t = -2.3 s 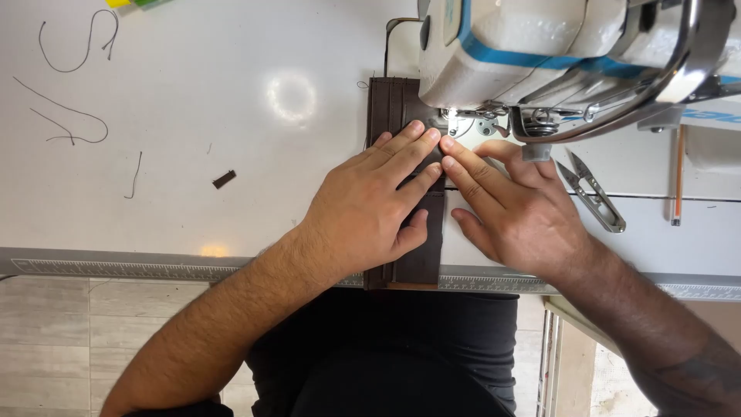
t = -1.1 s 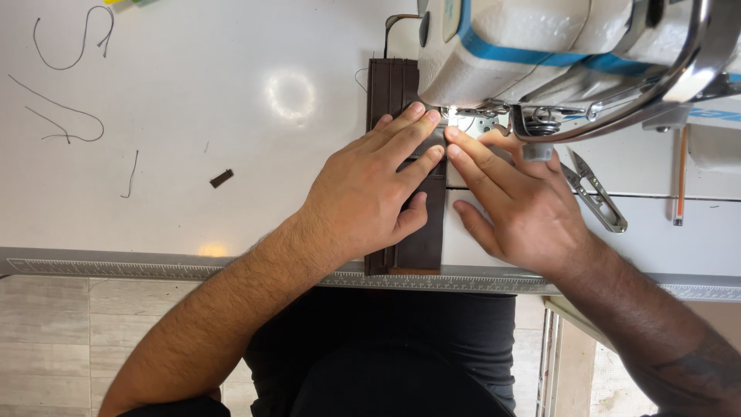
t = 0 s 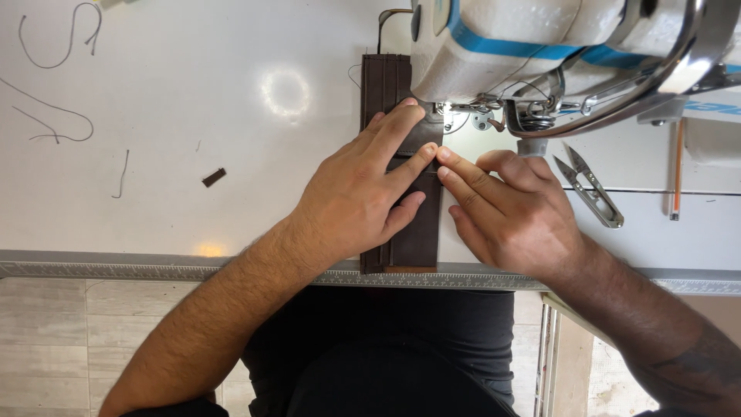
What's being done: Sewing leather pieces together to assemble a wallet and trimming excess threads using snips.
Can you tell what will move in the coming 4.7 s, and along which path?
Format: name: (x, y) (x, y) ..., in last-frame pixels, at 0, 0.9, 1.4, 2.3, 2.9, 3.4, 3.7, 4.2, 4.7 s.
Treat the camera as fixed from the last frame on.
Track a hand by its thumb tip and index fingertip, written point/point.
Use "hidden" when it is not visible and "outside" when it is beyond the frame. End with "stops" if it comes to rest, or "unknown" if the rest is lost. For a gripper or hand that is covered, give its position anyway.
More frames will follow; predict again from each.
brown leather wallet: (401, 163) (400, 158) (400, 153) (401, 144) (400, 135) (400, 131) (399, 130) (400, 125) (401, 118)
left hand: (422, 187)/(431, 144) (426, 196)/(421, 145) (425, 193)/(423, 140) (425, 183)/(423, 132) (424, 173)/(424, 120) (425, 170)/(425, 118) (423, 171)/(426, 118) (425, 169)/(425, 115) (425, 163)/(427, 108)
right hand: (453, 195)/(444, 167) (447, 197)/(443, 162) (450, 194)/(444, 157) (451, 192)/(446, 151) (446, 190)/(446, 142) (450, 190)/(449, 147) (446, 191)/(446, 146) (446, 226)/(446, 139) (458, 223)/(451, 147)

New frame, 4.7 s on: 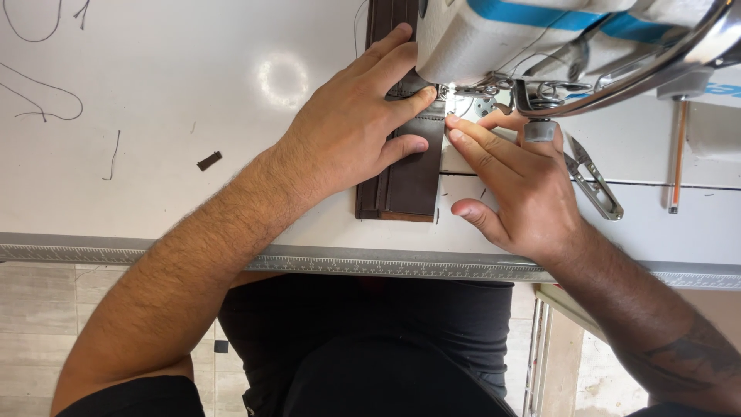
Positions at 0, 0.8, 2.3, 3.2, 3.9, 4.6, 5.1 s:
left hand: (424, 149)/(428, 92) (424, 144)/(425, 89) (425, 140)/(427, 89) stops
right hand: (457, 209)/(452, 132) (445, 216)/(453, 133) (467, 186)/(509, 127) (506, 189)/(556, 137) (498, 190)/(543, 139) (475, 186)/(514, 129) (506, 187)/(559, 138)

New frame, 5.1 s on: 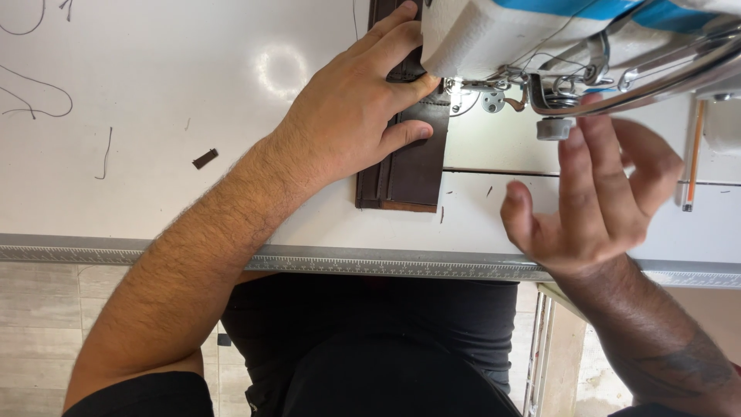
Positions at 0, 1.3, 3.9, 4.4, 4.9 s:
brown leather wallet: (404, 91) (403, 93) (269, 173) (279, 163) (280, 163)
metal thread snips: (625, 205) (625, 205) (625, 205) (511, 204) (293, 165)
left hand: (429, 132)/(432, 80) (429, 133)/(430, 83) (319, 151)/(317, 145) (325, 132)/(309, 149) (330, 132)/(311, 145)
right hand: (515, 187)/(574, 136) (504, 183)/(529, 134) (654, 215)/(707, 179) (532, 194)/(529, 179) (348, 157)/(363, 146)

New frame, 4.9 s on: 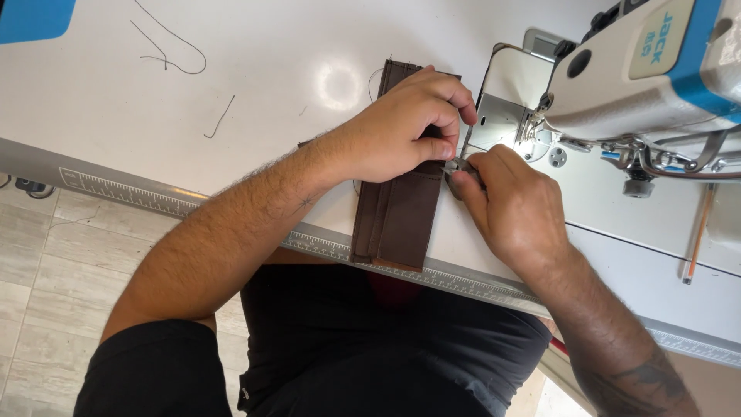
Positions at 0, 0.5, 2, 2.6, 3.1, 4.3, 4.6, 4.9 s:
brown leather wallet: (406, 166) (401, 172) (407, 242) (437, 225) (439, 239) (426, 216) stops
metal thread snips: (461, 169) (514, 234) (486, 225) (509, 218) (524, 197) (498, 125) (499, 123) (494, 130)
left hand: (458, 151)/(442, 158) (417, 129)/(483, 84) (445, 285)/(447, 271) (464, 181)/(475, 156) (444, 147)/(436, 158) (457, 100)/(455, 110) (446, 88)/(443, 101) (454, 95)/(452, 110)
right hand: (459, 175)/(473, 169) (536, 240)/(509, 239) (486, 222)/(484, 234) (498, 223)/(511, 218) (510, 217)/(539, 190) (473, 117)/(504, 161) (477, 119)/(505, 164) (472, 121)/(490, 161)

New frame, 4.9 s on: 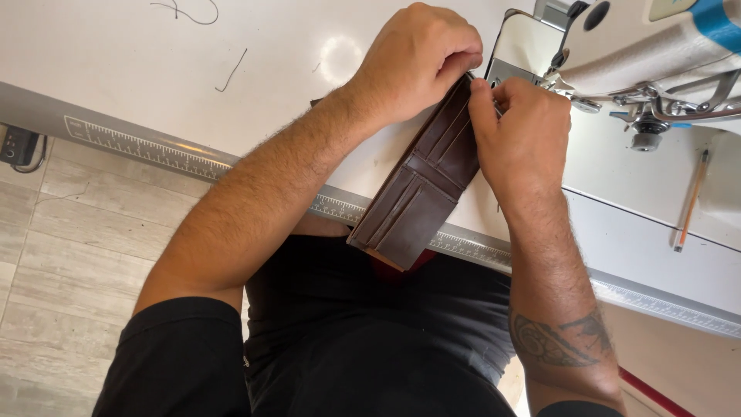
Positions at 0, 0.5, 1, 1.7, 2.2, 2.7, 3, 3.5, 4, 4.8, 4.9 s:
brown leather wallet: (430, 176) (424, 175) (426, 180) (447, 239) (441, 239) (490, 263) (489, 268) (493, 273) (506, 268) (509, 283) (508, 284)
metal thread snips: (498, 102) (488, 91) (541, 223) (556, 223) (584, 234) (536, 271) (535, 278) (533, 278) (557, 278) (545, 280) (548, 280)
left hand: (466, 53)/(463, 68) (429, 2)/(416, 10) (457, 114)/(437, 86) (508, 214)/(526, 183) (501, 222)/(523, 187) (517, 263)/(510, 257) (519, 271)/(512, 262) (524, 273)/(516, 264) (525, 269)/(520, 258) (535, 276)/(527, 277) (536, 279)/(525, 273)
right hand: (481, 83)/(497, 124) (489, 87)/(503, 133) (537, 221)/(526, 220) (538, 233)/(557, 214) (574, 233)/(564, 226) (525, 280)/(532, 260) (524, 290)/(529, 267) (525, 291)/(529, 269) (544, 287)/(546, 268) (540, 290)/(536, 275) (541, 290)/(539, 272)

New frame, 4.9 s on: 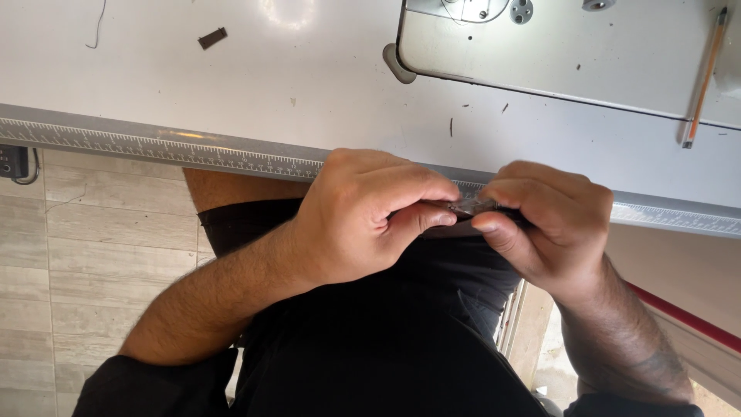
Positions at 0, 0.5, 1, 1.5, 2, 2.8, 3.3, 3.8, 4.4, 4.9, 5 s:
left hand: (462, 209)/(452, 204) (456, 203)/(447, 195) (450, 203)/(444, 201) (453, 203)/(447, 202) (454, 204)/(444, 204) (456, 204)/(448, 208) (457, 203)/(447, 205) (458, 207)/(452, 209) (465, 211)/(449, 216) stops
right hand: (478, 222)/(485, 201) (489, 218)/(497, 200) (483, 221)/(495, 203) (489, 221)/(490, 201) (482, 220)/(490, 202) (482, 231)/(492, 212) (479, 228)/(487, 206) (477, 230)/(493, 213) (475, 237)/(485, 212) (472, 237)/(489, 222) (476, 231)/(486, 217)

